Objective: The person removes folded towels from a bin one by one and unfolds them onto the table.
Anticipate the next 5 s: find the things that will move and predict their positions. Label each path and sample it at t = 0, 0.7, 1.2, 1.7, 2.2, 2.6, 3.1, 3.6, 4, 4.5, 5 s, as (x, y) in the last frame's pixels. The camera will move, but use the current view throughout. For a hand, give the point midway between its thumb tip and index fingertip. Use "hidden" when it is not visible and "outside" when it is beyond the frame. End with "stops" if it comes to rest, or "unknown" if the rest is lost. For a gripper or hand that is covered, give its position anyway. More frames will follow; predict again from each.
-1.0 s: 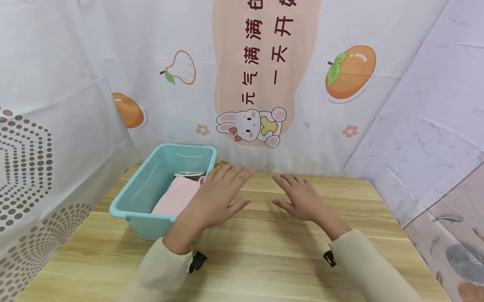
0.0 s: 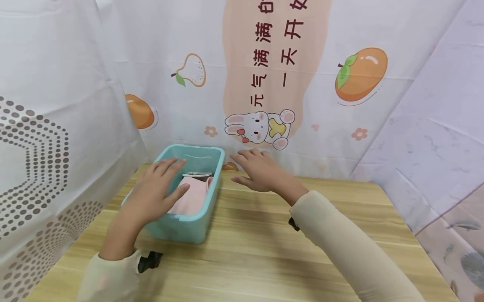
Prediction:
pink towel: (191, 198) (191, 198) (191, 198) (191, 198) (191, 198) (191, 198) (191, 198) (191, 198) (173, 187) (164, 184) (155, 179)
left hand: (182, 174) (132, 174) (132, 185) stops
right hand: (227, 168) (193, 171) (177, 184) (171, 190) (170, 194) (170, 204) (169, 210) (172, 209) (177, 206) (172, 201) (169, 191)

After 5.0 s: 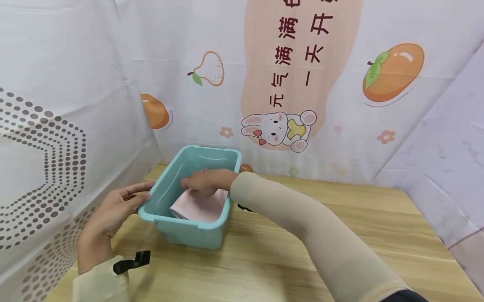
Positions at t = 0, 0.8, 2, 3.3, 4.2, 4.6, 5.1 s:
pink towel: (200, 204) (199, 180) (300, 164) (323, 241) (322, 238) stops
left hand: (147, 190) (147, 190) (147, 190) (146, 190) (160, 175) (200, 175) (249, 180)
right hand: (185, 194) (191, 159) (304, 136) (298, 219) (294, 221) (298, 218) (309, 217)

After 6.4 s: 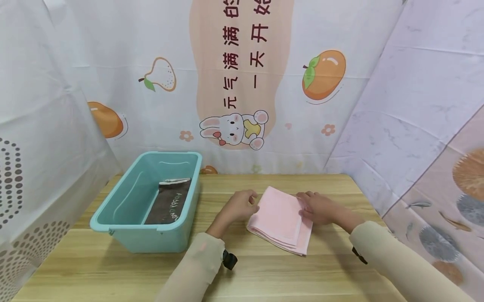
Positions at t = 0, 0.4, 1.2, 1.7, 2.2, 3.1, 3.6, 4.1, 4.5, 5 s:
pink towel: (281, 220) (281, 219) (286, 219) (287, 220) (296, 221) (313, 223) (321, 224) (325, 225) (327, 225) (330, 225)
left hand: (256, 204) (257, 212) (261, 222) (263, 215) (272, 218) (288, 221) (296, 223) (299, 224) (301, 224) (300, 207)
right hand: (298, 206) (298, 206) (292, 201) (299, 203) (306, 204) (325, 206) (332, 206) (336, 206) (340, 207) (340, 208)

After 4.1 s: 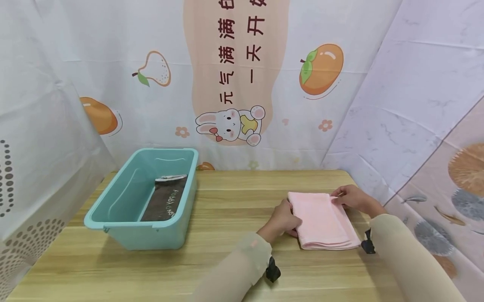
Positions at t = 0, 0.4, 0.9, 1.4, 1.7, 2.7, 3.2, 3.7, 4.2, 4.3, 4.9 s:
pink towel: (321, 221) (324, 221) (326, 221) (327, 224) (324, 222) (324, 223) (325, 222) (328, 222) (323, 223) (318, 223) (298, 223)
left hand: (296, 220) (298, 220) (298, 203) (324, 204) (343, 224) (340, 234) (334, 231) (318, 229) (293, 220) (283, 220) (240, 229)

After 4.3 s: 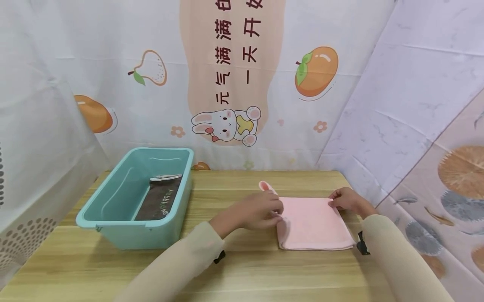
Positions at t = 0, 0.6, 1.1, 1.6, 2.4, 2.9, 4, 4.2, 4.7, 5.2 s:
pink towel: (312, 223) (292, 223) (291, 222) (291, 223) (287, 227) (286, 228) (287, 229) (287, 231) (289, 230) (288, 218)
left hand: (277, 220) (235, 228) (259, 219) (263, 220) (256, 227) (246, 251) (238, 247) (235, 250) (240, 207) (239, 180)
right hand: (331, 205) (331, 205) (316, 206) (309, 208) (306, 212) (318, 232) (347, 254) (347, 254) (342, 215) (332, 186)

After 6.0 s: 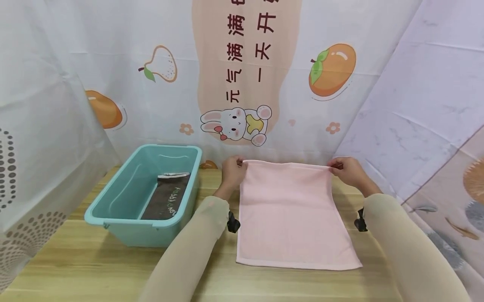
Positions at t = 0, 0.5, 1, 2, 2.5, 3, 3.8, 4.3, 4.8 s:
left hand: (244, 163) (244, 166) (242, 170) (236, 171) (235, 167) (240, 158) (246, 140) (232, 136) (208, 144)
right hand: (329, 168) (322, 169) (318, 172) (319, 173) (324, 170) (320, 165) (301, 160) (282, 161) (255, 171)

